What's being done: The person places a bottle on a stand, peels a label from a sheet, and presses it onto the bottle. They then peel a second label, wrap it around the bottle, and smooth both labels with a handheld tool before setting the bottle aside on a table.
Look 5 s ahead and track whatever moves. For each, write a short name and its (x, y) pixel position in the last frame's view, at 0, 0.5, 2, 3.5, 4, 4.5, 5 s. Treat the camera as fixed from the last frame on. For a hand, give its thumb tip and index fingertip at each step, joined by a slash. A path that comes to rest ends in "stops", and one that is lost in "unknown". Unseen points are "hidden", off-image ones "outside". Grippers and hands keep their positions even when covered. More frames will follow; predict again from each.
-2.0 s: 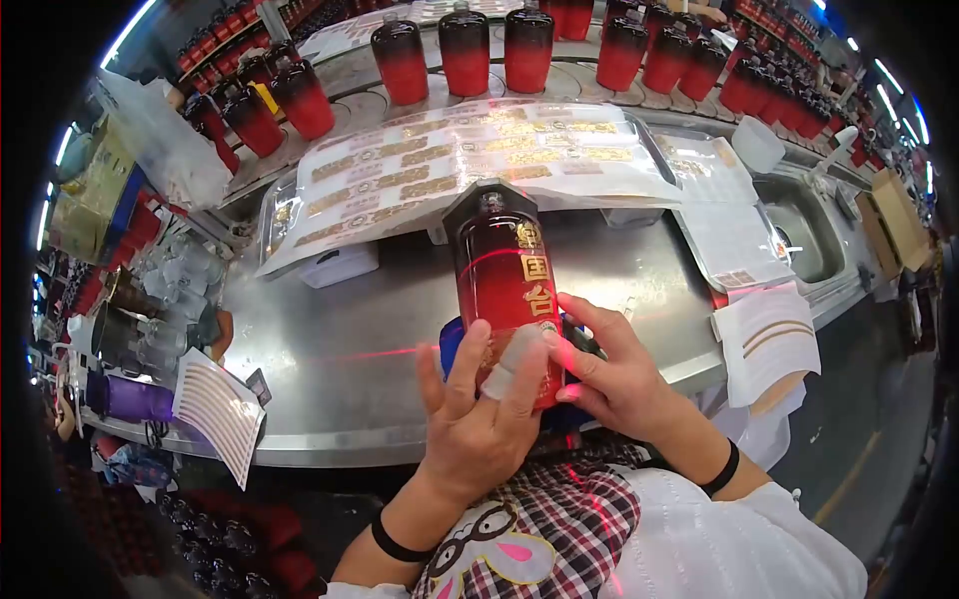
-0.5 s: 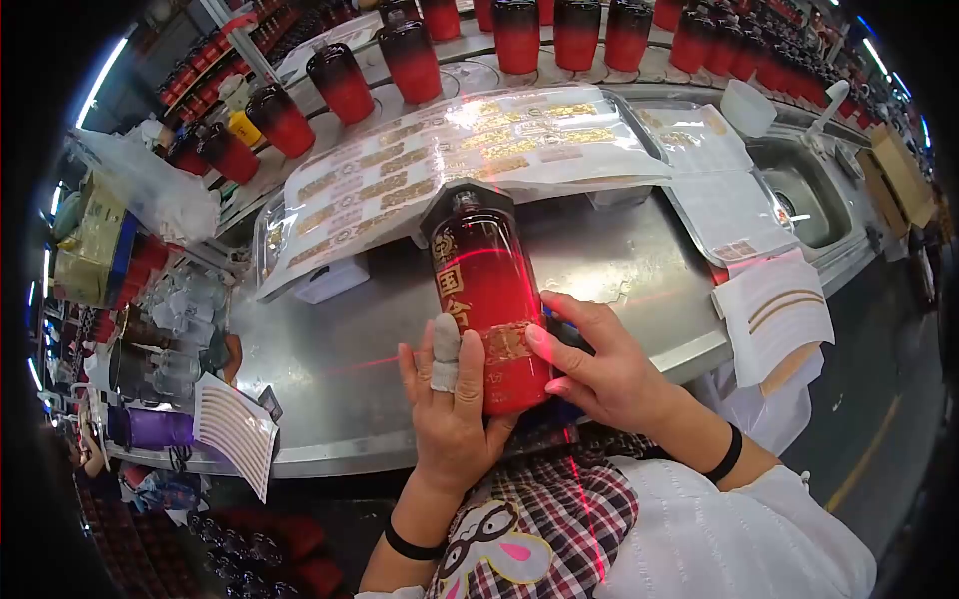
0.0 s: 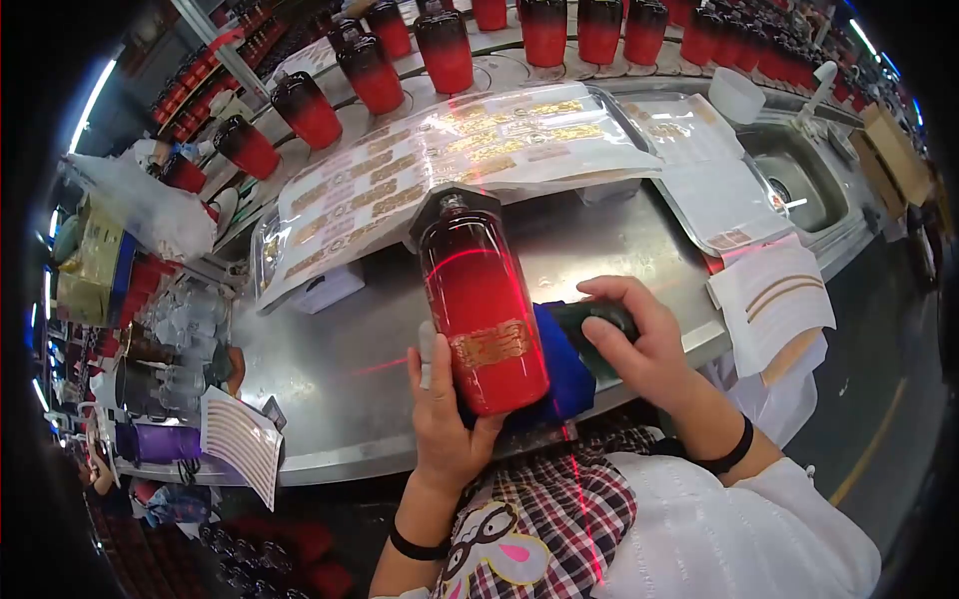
dark green squeegee: (587, 329) (579, 342) (547, 305) (517, 352) hidden hidden hidden
left hand: (516, 403)/(437, 335) (507, 406)/(430, 334) (437, 384)/(421, 336) (461, 348)/(437, 309) (462, 355)/(421, 303) (471, 348)/(427, 298) (473, 349)/(430, 300)
right hand: (585, 331)/(578, 295) (567, 328)/(556, 311) (527, 344)/(535, 335) (527, 335)/(520, 290) (565, 332)/(544, 292) (545, 356)/(507, 325) (548, 354)/(507, 326)

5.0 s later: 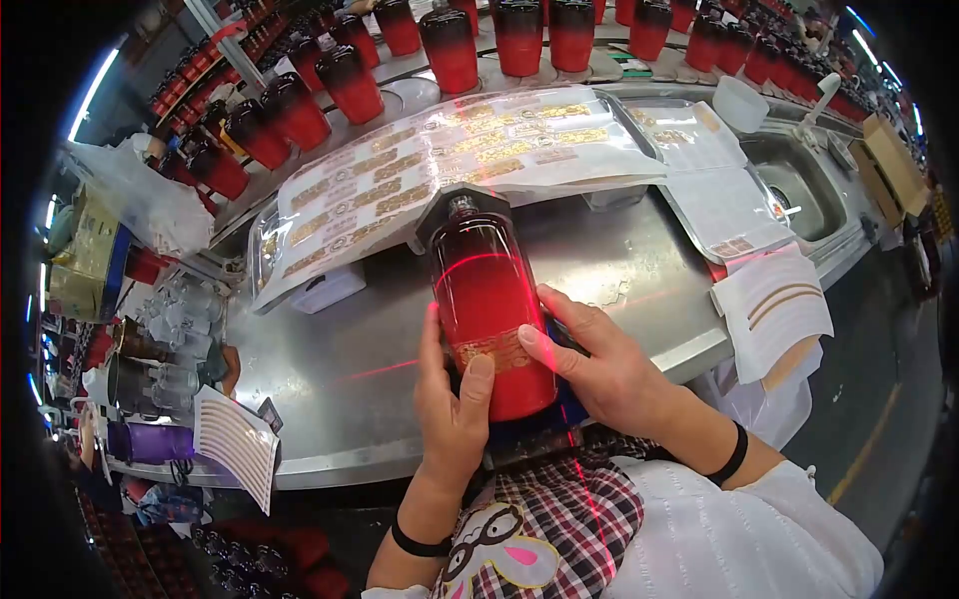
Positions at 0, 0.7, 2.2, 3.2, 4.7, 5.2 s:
dark green squeegee: hidden (561, 354) (556, 322) hidden hidden (565, 328)
left hand: (484, 355)/(437, 302) (530, 410)/(444, 346) (517, 410)/(440, 349) (529, 405)/(458, 337) (529, 407)/(490, 347) (528, 404)/(486, 344)
right hand: (558, 360)/(519, 331) (561, 334)/(558, 307) (548, 326)/(546, 294) (567, 339)/(545, 300) (560, 367)/(523, 341) (563, 355)/(536, 321)

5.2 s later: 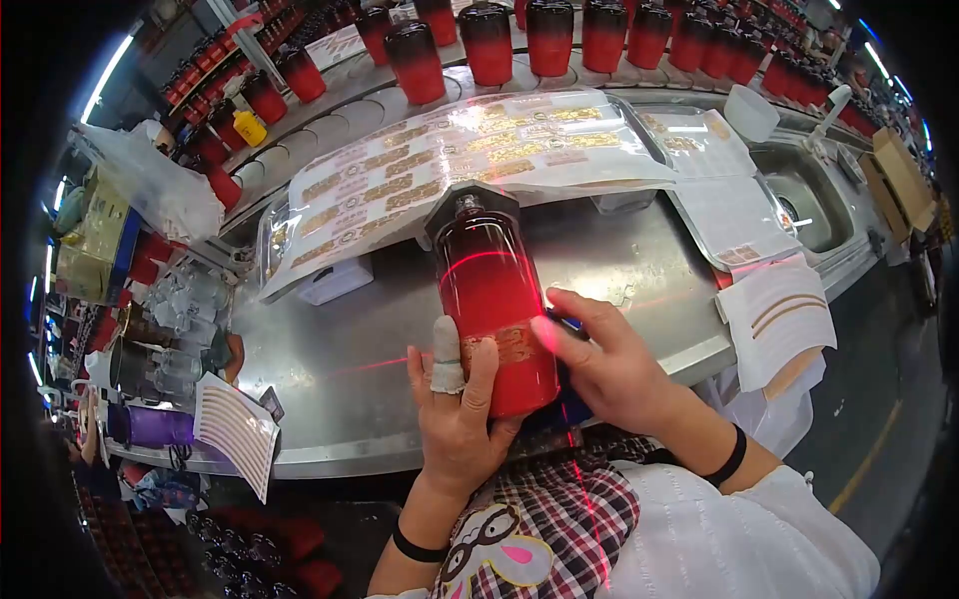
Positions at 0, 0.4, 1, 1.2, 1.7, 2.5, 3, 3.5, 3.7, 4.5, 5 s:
dark green squeegee: (569, 326) (557, 342) (561, 345) (571, 339) stops
left hand: (530, 402)/(490, 339) (528, 401)/(492, 340) (540, 404)/(524, 355) (537, 406)/(523, 361) (582, 413)/(554, 345) (566, 421)/(554, 382) (583, 399)/(546, 330) (562, 426)/(534, 364) (571, 423)/(546, 364) (567, 418)/(547, 371) (548, 424)/(541, 388)
right hand: (566, 354)/(541, 318) (557, 323)/(549, 297) (557, 325)/(552, 301) (566, 320)/(562, 298) stops

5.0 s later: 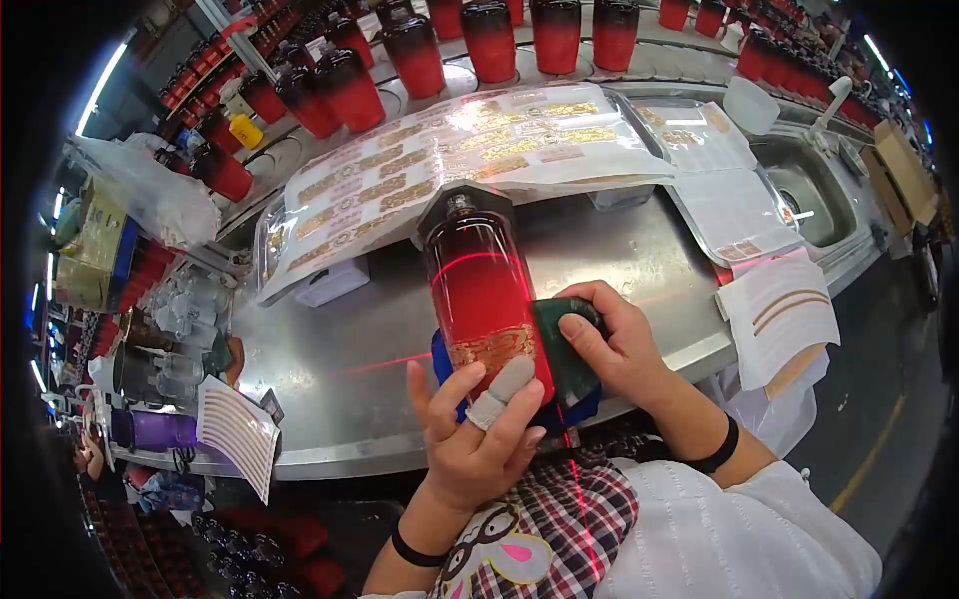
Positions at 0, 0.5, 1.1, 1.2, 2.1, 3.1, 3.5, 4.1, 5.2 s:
dark green squeegee: (569, 341) (545, 350) (521, 356) (524, 404) (570, 323) (584, 315) (590, 311) (581, 336) (573, 353)
left hand: (540, 427)/(533, 390) (519, 415)/(470, 353) (513, 406)/(441, 339) (514, 406)/(439, 338) (493, 379)/(458, 309) (480, 350)/(432, 280) (473, 348)/(431, 281) (475, 347)/(431, 279) (529, 404)/(438, 324)
right hand: (562, 323)/(559, 301) (539, 331)/(536, 308) (548, 377)/(530, 359) (548, 403)/(524, 388) (565, 316)/(565, 298) (544, 361)/(510, 333) (574, 328)/(558, 282) (574, 319)/(570, 297) (565, 335)/(561, 310)

